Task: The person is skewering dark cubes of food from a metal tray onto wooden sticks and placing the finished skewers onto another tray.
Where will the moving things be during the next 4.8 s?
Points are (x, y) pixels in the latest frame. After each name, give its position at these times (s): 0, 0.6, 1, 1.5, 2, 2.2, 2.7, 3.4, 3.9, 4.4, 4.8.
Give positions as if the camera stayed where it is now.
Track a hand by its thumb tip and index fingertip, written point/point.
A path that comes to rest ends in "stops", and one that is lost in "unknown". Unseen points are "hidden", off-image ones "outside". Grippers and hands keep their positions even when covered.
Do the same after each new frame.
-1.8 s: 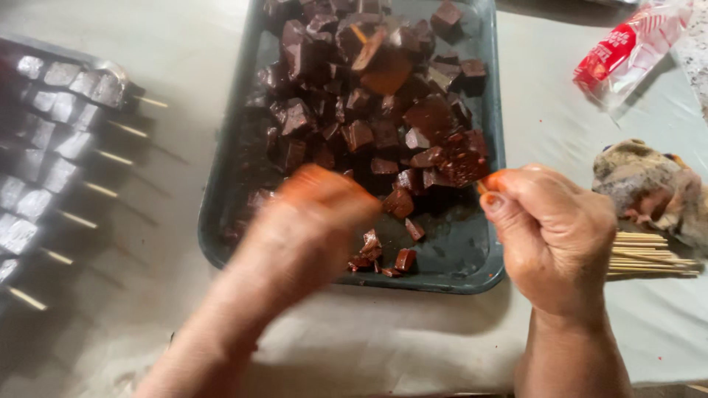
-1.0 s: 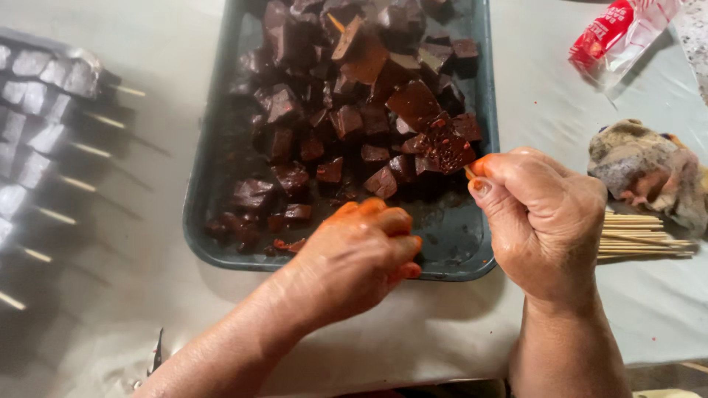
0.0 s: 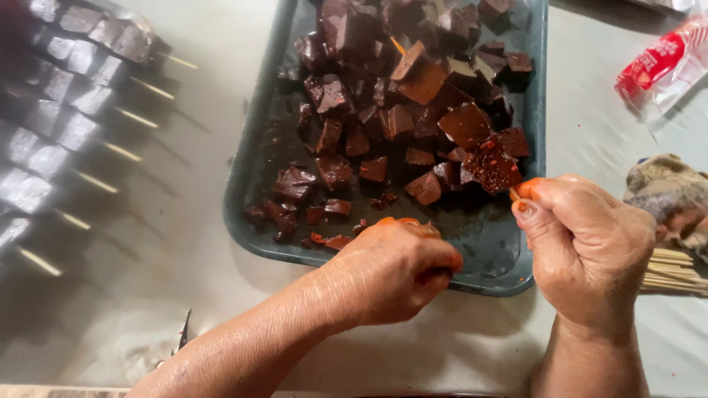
wooden skewer with dark cubes: (456, 116) (401, 155) (397, 152) (393, 164) (386, 165) (400, 163) (304, 85) outside outside stops
dark food cube: hidden (322, 104) (319, 97) (326, 102) (333, 120) (298, 92) (187, 3) outside outside hidden hidden
left hand: (440, 282)/(452, 269) (293, 92)/(313, 82) (283, 85)/(304, 87) (296, 98)/(312, 91) (310, 106)/(322, 102) (323, 86)/(328, 87) (348, 103)/(354, 99) (355, 106)/(359, 97) (351, 111)/(360, 95) (348, 155)/(359, 151) (366, 155)/(368, 125)
right hand: (524, 196)/(530, 195) (480, 220)/(487, 209) (477, 221)/(481, 211) (475, 230)/(474, 220) (461, 238)/(460, 230) (452, 194)/(451, 178) (395, 179)/(377, 153) outside/(1, 284) (212, 283)/(194, 263) (583, 260)/(598, 243) (580, 280)/(573, 263)

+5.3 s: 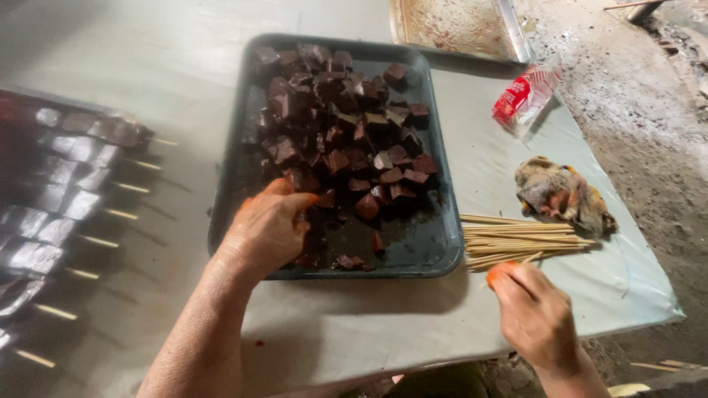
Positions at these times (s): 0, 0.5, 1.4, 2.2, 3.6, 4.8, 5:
wooden skewer: (520, 265) (489, 302) (339, 231) (340, 245) (331, 171) (319, 183) (308, 189)
dark food cube: hidden hidden (291, 185) (300, 195) (354, 199) (346, 211) (336, 217)
left hand: (302, 221)/(310, 197) (322, 233)/(311, 210) (272, 183)/(287, 169) (293, 186)/(302, 176) (268, 244)/(256, 233) (280, 248)/(273, 232) (266, 210)/(266, 195)
right hand: (498, 282)/(496, 278) (475, 308)/(477, 296) (357, 243)/(351, 239) (350, 258)/(340, 255) (378, 224)/(373, 218) (371, 233)/(371, 226) (365, 236)/(363, 230)

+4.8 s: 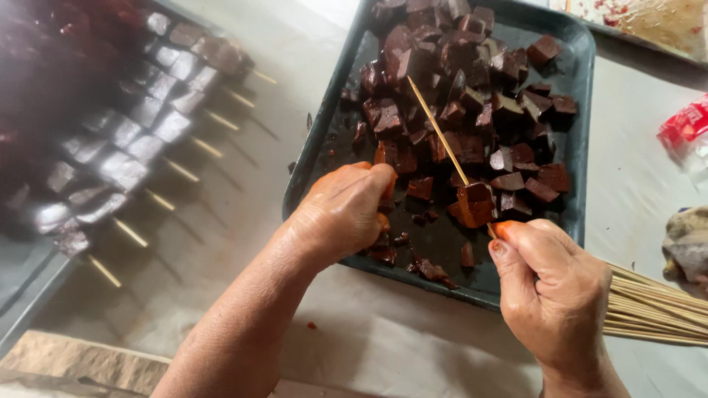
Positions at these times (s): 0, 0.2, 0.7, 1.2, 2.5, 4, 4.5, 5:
wooden skewer: (455, 164) (441, 168) (424, 190) (417, 197) (415, 194) (470, 145) (470, 147) (478, 146)
dark food cube: (476, 205) (464, 207) (449, 218) (443, 226) (430, 219) (490, 188) (489, 188) (495, 187)
dark food cube: hidden hidden (358, 126) (346, 115) (385, 134) (476, 152) (474, 153) (482, 150)
left hand: (381, 218)/(378, 199) (380, 174)/(381, 158) (347, 122)/(352, 97) (333, 100)/(342, 94) (376, 126)/(378, 109) (409, 209)/(407, 198) (399, 192)/(413, 181) (408, 187)/(412, 163)
right hand: (499, 238)/(503, 231) (491, 239)/(492, 233) (476, 252)/(475, 240) (471, 258)/(468, 249) (456, 250)/(450, 241) (512, 222)/(509, 215) (513, 223)/(513, 216) (519, 221)/(514, 217)

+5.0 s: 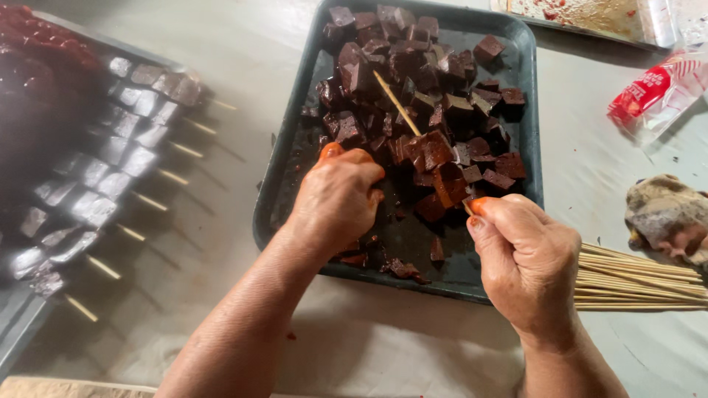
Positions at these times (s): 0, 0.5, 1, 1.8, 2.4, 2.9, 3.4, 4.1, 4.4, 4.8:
wooden skewer: (427, 147) (419, 154) (379, 191) (377, 192) (382, 186) (390, 172) (394, 170) (398, 167) (399, 164) (406, 161)
dark food cube: (449, 185) (441, 190) (410, 221) (410, 222) (409, 219) (416, 203) (421, 199) (424, 198) (425, 198) (432, 194)
dark food cube: (431, 150) (422, 157) (385, 194) (384, 196) (388, 192) (394, 176) (397, 173) (402, 172) (403, 167) (410, 164)
dark food cube: hidden (326, 162) (310, 136) (311, 127) (329, 136) (365, 147) (374, 147) (378, 145) (381, 141) (386, 135)
left hand: (377, 194)/(379, 171) (343, 168)/(345, 137) (293, 124)/(301, 108) (287, 119)/(300, 110) (294, 120)/(318, 115) (321, 123)/(348, 126) (372, 196)/(369, 172) (366, 219)/(367, 196) (358, 226)/(378, 203) (373, 194)/(383, 168)
right hand: (476, 215)/(471, 212) (472, 218)/(471, 216) (444, 245)/(442, 240) (442, 246)/(440, 241) (437, 240)/(432, 231) (444, 228)/(436, 226) (449, 227)/(441, 229) (458, 226)/(451, 220) (456, 225)/(452, 214) (464, 223)/(459, 216)

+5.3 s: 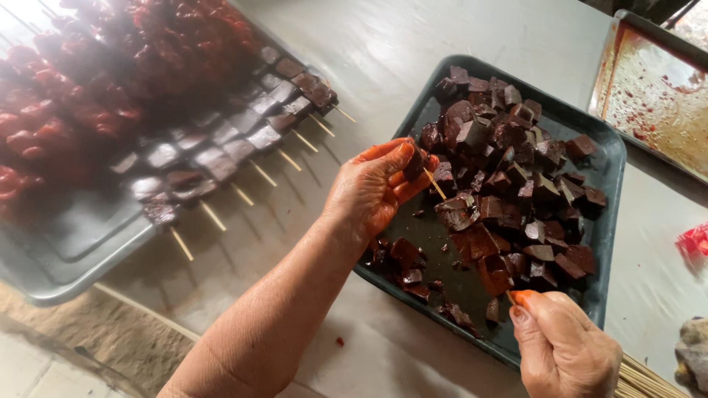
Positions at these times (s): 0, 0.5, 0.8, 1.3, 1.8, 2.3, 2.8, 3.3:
wooden skewer: (467, 230) (464, 229) (464, 228) (467, 228) (485, 228) (314, 200) (119, 213) (126, 218)
dark food cube: (494, 274) (492, 276) (491, 275) (491, 273) (503, 264) (385, 237) (224, 219) (227, 223)
dark food cube: (475, 242) (472, 243) (473, 242) (476, 242) (378, 230) (281, 218) (183, 205) (184, 206)
dark food cube: (457, 212) (457, 212) (457, 211) (461, 209) (361, 202) (261, 194) (161, 187) (158, 191)
dark food cube: (415, 161) (414, 157) (423, 156) (443, 171) (346, 172) (243, 172) (135, 173) (135, 178)
left hand: (402, 147)/(410, 144) (400, 140)/(411, 138) (410, 146)/(417, 137) (432, 161)/(437, 149) (440, 153)/(456, 146) (452, 151)/(460, 161) (471, 161)/(477, 164) (475, 164)/(481, 168)
right hand: (521, 308)/(521, 295) (517, 309)/(516, 298) (515, 309)/(513, 298) (511, 302)/(505, 290) (503, 249)/(499, 239) (410, 276)/(403, 263) (189, 255)/(179, 261) (199, 257)/(192, 263)

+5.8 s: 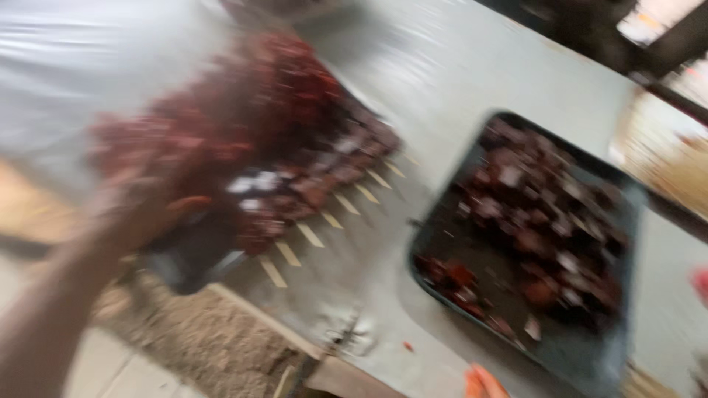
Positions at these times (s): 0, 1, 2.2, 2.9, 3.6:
silver tray of finished skewers: (238, 160) (263, 180) (346, 147) stops
left hand: (187, 214)/(202, 181) (249, 308)/(249, 301) unknown
right hand: (451, 370)/(467, 345) (450, 392)/(455, 386) outside outside outside

